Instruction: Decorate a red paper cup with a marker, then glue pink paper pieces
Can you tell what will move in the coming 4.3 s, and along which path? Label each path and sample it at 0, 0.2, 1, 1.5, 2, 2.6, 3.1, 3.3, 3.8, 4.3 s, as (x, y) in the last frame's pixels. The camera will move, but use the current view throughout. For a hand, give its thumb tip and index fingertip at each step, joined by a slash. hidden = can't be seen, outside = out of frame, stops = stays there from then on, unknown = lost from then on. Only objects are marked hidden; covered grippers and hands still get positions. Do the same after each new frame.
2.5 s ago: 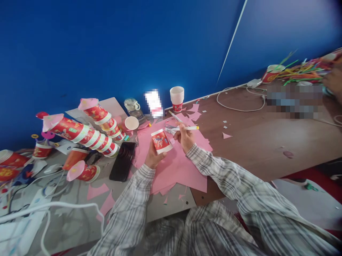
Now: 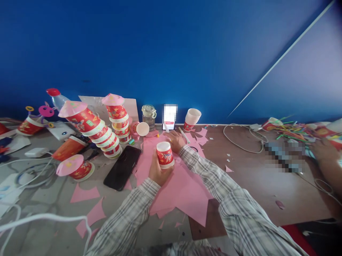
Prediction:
red paper cup: (165, 155) (164, 154) (177, 157) (176, 159) (179, 158) (176, 161) stops
white marker with yellow end: (177, 138) (175, 139) (188, 146) (185, 148) (185, 148) (187, 151) (175, 157) (176, 156) (177, 155) (187, 140)
yellow marker cap: (158, 135) (158, 135) (158, 135) hidden hidden (160, 140) (161, 143) (162, 143) (167, 146) (185, 133)
left hand: (172, 168)/(156, 148) (171, 166)/(156, 148) (166, 160)/(165, 148) (161, 139)/(163, 135) (165, 134)/(164, 131) (160, 138)/(159, 138) (160, 139)/(161, 140) (161, 139)/(162, 140) (165, 143)/(166, 141) (160, 141)/(163, 139)
right hand: (166, 139)/(163, 134) (171, 141)/(170, 134) (179, 160)/(185, 147) (178, 161)/(182, 148) (178, 162)/(182, 148) (187, 161)/(184, 154) (180, 167)/(177, 161) (181, 166)/(178, 160) (181, 165)/(178, 159) (187, 152)/(185, 145)

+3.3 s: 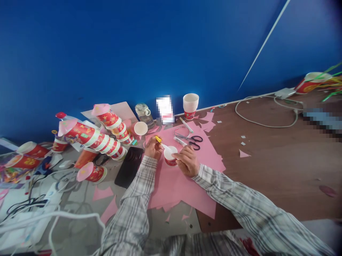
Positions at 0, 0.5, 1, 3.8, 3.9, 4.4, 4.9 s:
white marker with yellow end: (171, 151) (172, 150) (183, 132) (179, 128) stops
white marker with green end: (186, 126) (186, 126) (186, 126) (192, 132) (189, 136) (185, 139) (191, 138)
yellow marker cap: (158, 139) (162, 141) (179, 124) stops
left hand: (155, 136)/(158, 137) (158, 139)/(161, 137) (154, 138)/(159, 135) (157, 141)/(163, 137) (156, 141)/(162, 137) (158, 153)/(161, 139) unknown
right hand: (177, 160)/(172, 155) (177, 159)/(172, 154) (184, 145)/(182, 137) (195, 144)/(187, 136) (185, 152)/(182, 140) (176, 158)/(181, 140) (186, 150)/(187, 138)

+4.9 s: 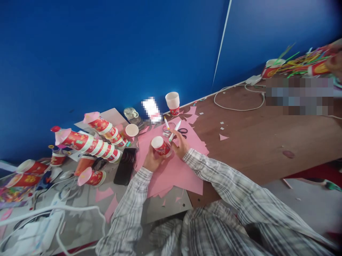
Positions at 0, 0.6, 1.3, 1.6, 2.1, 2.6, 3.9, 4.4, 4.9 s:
white marker with green end: (175, 131) (171, 134) (172, 134) (174, 141) (172, 152) (172, 150) (173, 149) (174, 147) (176, 147)
right hand: (172, 141)/(171, 131) (171, 147)/(167, 137) (172, 149)/(167, 137) (172, 151)/(169, 144) (169, 154)/(164, 150) (168, 152)/(166, 148) (169, 151)/(166, 147) (170, 149)/(168, 145) (172, 148)/(169, 146)

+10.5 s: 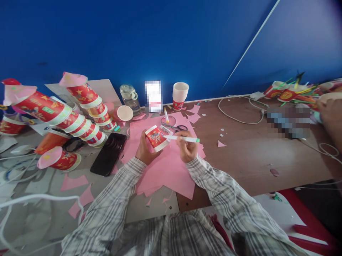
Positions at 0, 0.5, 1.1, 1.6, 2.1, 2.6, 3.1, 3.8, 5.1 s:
white marker with green end: hidden (187, 133) (188, 132) (185, 136) (181, 140) (187, 133) (186, 133) (181, 140) (186, 133)
left hand: (162, 150)/(148, 129) (163, 157)/(151, 131) (162, 161)/(151, 132) (163, 154)/(149, 130) (163, 151)/(147, 130) (163, 157)/(151, 132) (163, 156)/(151, 132) (161, 149)/(146, 129) (163, 150)/(147, 129)

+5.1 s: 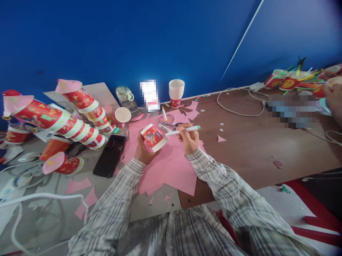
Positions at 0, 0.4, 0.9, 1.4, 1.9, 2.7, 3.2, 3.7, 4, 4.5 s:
red paper cup: (153, 138) (153, 138) (153, 138) (153, 138) (153, 138) (153, 138) (152, 140) (158, 138) (160, 136) (156, 137)
white marker with green end: (183, 130) (183, 132) (183, 132) (183, 132) (182, 131) (174, 132) (171, 139) (171, 133) (170, 132) (164, 138)
left hand: (162, 148)/(145, 129) (162, 148)/(144, 129) (162, 148)/(144, 130) (161, 148)/(144, 129) (161, 148)/(143, 129) (160, 151)/(145, 130) (159, 156)/(149, 132) unknown
right hand: (181, 127)/(179, 131) (182, 127)/(180, 132) (181, 128)/(179, 133) (181, 128)/(180, 132) (182, 127)/(180, 132) (171, 135)/(169, 128) (166, 146)/(166, 133) (168, 143)/(167, 130) (167, 143)/(167, 128) (162, 147)/(161, 133)

